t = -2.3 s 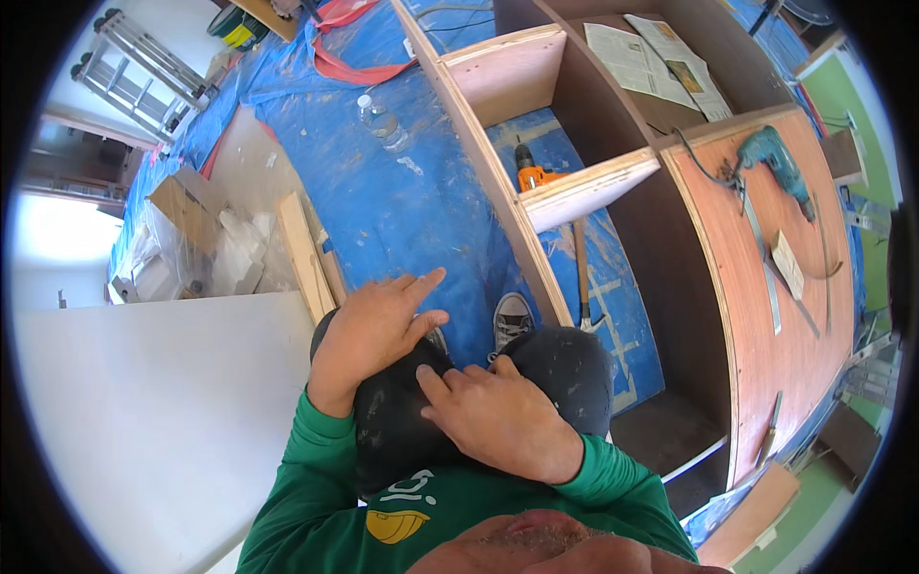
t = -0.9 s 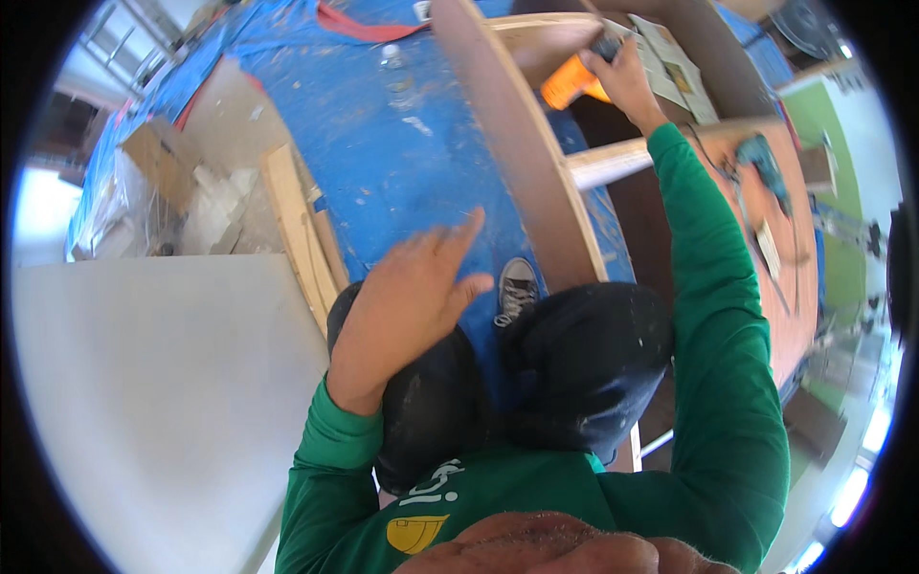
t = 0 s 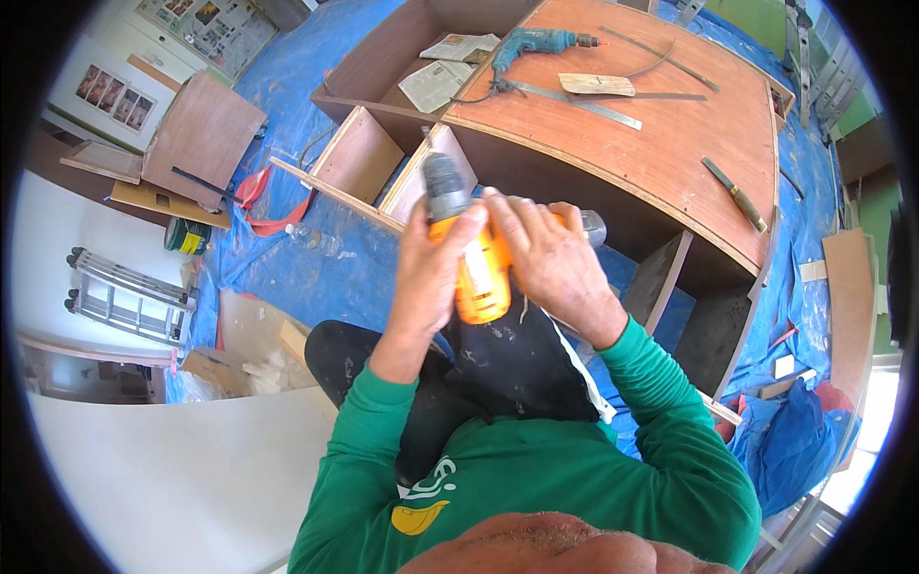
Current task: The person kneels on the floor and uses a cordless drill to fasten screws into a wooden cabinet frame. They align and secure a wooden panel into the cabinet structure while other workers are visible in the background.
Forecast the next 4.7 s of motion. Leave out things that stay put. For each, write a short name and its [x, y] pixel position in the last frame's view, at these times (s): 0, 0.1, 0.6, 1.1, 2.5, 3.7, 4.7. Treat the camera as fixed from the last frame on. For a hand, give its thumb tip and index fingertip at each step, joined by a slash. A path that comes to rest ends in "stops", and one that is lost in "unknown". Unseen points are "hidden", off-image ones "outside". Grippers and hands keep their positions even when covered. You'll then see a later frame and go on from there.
orange cordless drill: [477, 255] [518, 240] [596, 228] [591, 235] [531, 244] [547, 248] [542, 248]
left hand: [477, 212]/[464, 195] [499, 191]/[502, 178] [500, 165]/[532, 179] [509, 168]/[542, 182] [477, 96]/[473, 98] [449, 176]/[457, 176] [462, 182]/[472, 185]
right hand: [512, 246]/[498, 191] [536, 238]/[535, 185] [556, 249]/[558, 218] [548, 259]/[545, 229] [541, 242]/[547, 225] [524, 269]/[526, 249] [521, 272]/[521, 249]

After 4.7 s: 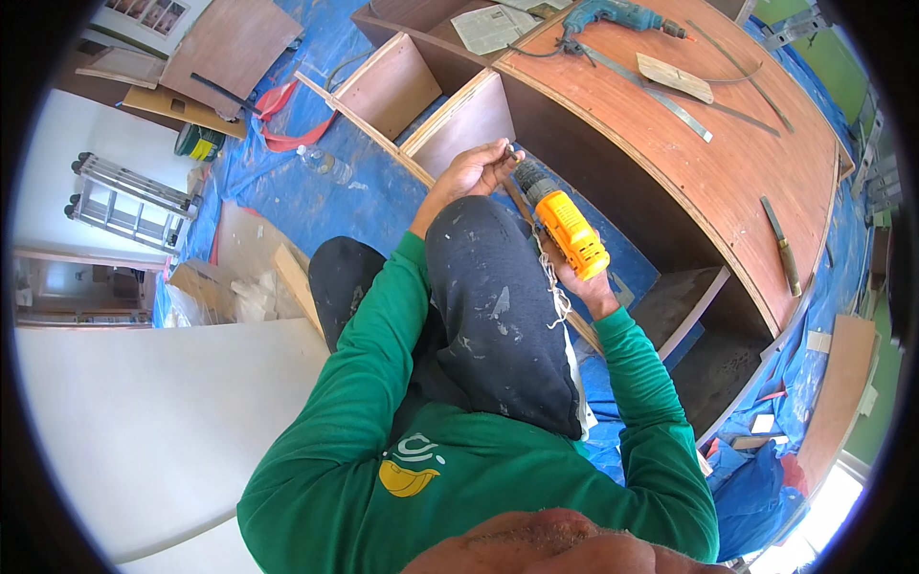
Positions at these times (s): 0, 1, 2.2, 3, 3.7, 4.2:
orange cordless drill: [567, 230] [551, 239] [532, 242] [576, 219] [558, 182] [555, 176]
left hand: [501, 140]/[511, 146] [507, 136]/[518, 144] [544, 50]/[530, 48] [500, 96]/[508, 100] [502, 111]/[509, 114] [504, 107]/[510, 108]
right hand: [540, 252]/[547, 228] [541, 245]/[550, 226] [530, 249]/[537, 230] [545, 225]/[548, 212] [527, 193]/[527, 185] [538, 189]/[540, 181]

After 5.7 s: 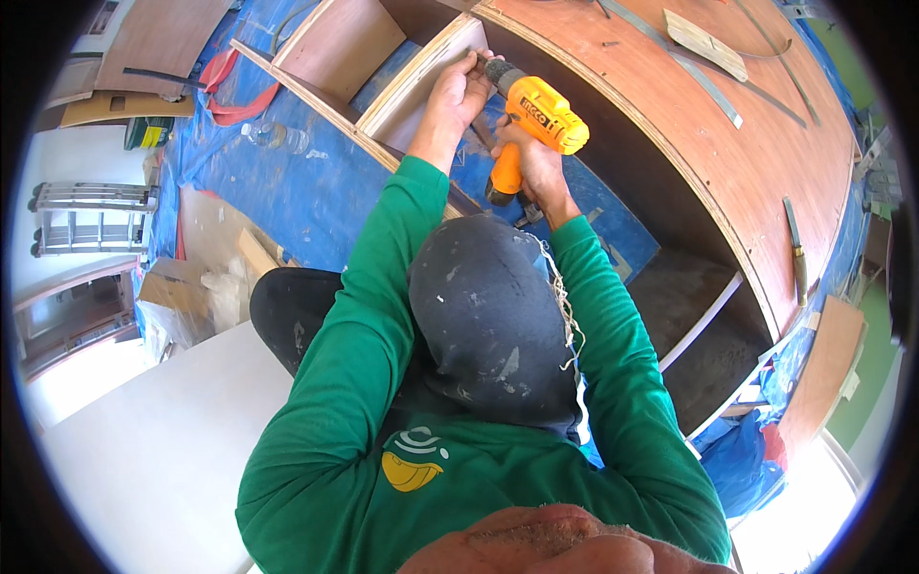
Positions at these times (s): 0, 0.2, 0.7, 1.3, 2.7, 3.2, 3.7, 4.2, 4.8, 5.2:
left hand: [469, 49]/[479, 49] [465, 47]/[475, 46] [470, 45]/[477, 44] [468, 45]/[474, 46] [455, 61]/[453, 27] [459, 50]/[448, 24] [443, 25]/[434, 27] [449, 28]/[452, 32] [454, 29]/[460, 31] [461, 28]/[464, 30]

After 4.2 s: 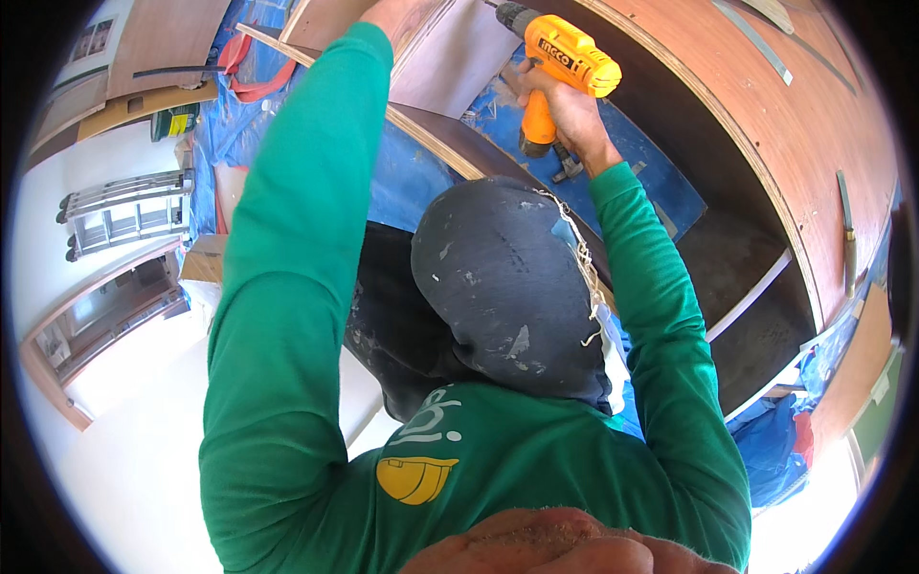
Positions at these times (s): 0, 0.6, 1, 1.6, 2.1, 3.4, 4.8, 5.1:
orange cordless drill: [561, 60] [564, 66] [568, 61] [569, 62] [564, 64] [549, 45] [788, 153] [791, 151]
left hand: outside outside outside outside outside outside [402, 74]/[395, 62] [402, 75]/[394, 64]
right hand: [518, 80]/[516, 70] [524, 81]/[522, 72] [530, 79]/[529, 77] [530, 78]/[528, 74] [521, 72]/[522, 78] [541, 68]/[542, 32] [795, 150]/[806, 138] [793, 146]/[804, 138]

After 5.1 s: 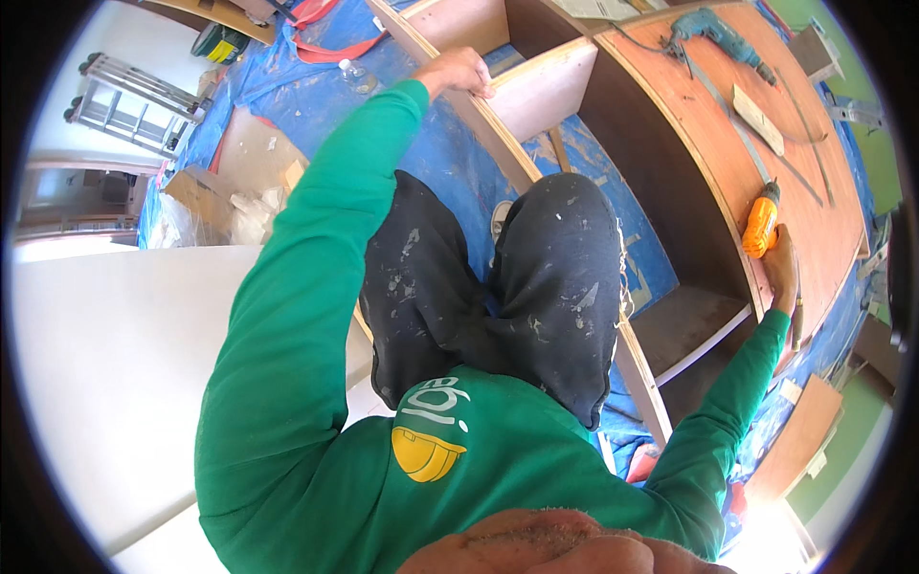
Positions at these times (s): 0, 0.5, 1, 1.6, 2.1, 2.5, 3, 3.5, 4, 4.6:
orange cordless drill: [762, 224] [759, 222] [758, 231] [758, 231] [758, 231] [758, 231] [758, 231] [765, 233] [762, 244] [611, 197]
small dark screw: [688, 98] [688, 98] [688, 98] [688, 98] [643, 110] [650, 156] [624, 135] hidden hidden [538, 124]
left hand: [487, 94]/[481, 82] [492, 89]/[486, 76] [494, 84]/[491, 74] [488, 105]/[489, 70] [577, 119]/[591, 83] [638, 165]/[644, 154] [616, 135]/[625, 135] [576, 149]/[578, 148] [555, 121]/[560, 125] [522, 112]/[533, 120]
right hand: [761, 235]/[770, 231] [756, 241]/[770, 225] [774, 262]/[796, 239] [701, 115]/[704, 110] [649, 108]/[642, 116] [656, 162]/[660, 155] [724, 190]/[741, 175] [758, 271]/[777, 239] [721, 234]/[736, 213] [594, 212]/[599, 189]

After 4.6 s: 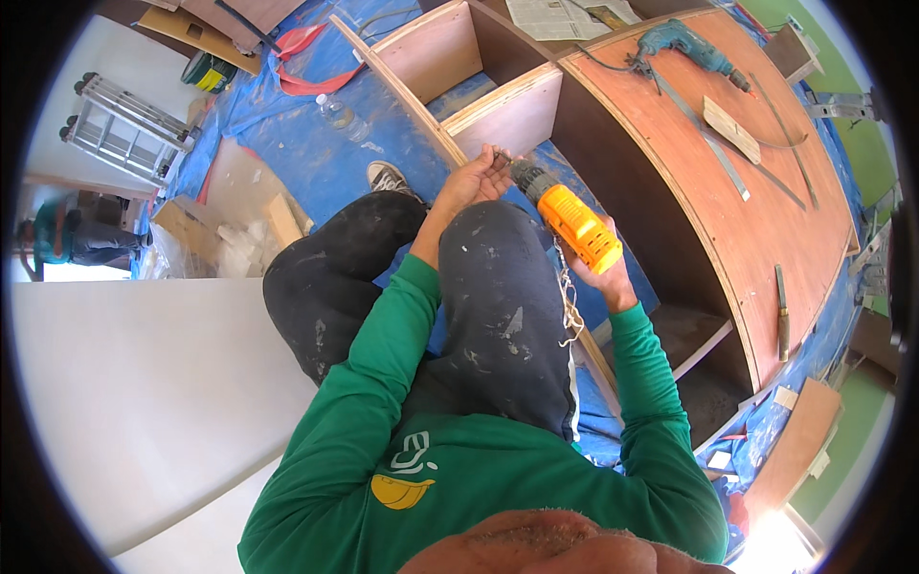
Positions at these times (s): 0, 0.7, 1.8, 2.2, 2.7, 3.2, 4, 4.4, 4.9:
orange cordless drill: [574, 225] [567, 229] [546, 212] [541, 204] [533, 199] [523, 201] [530, 203] stops
small dark screw: [501, 156] [500, 156] [490, 152] [487, 150] [482, 146] stops
left hand: [486, 144]/[498, 152] [489, 145]/[501, 152] [485, 148]/[493, 147] [482, 148]/[488, 146] [483, 154]/[490, 150] [475, 139]/[474, 136] stops
right hand: [559, 241]/[564, 218] [554, 239]/[558, 216] [543, 216]/[542, 195] [540, 209]/[540, 191] [529, 210]/[537, 196] [517, 213]/[524, 198] [514, 220]/[522, 202] [519, 227]/[525, 205] [511, 225]/[520, 202]

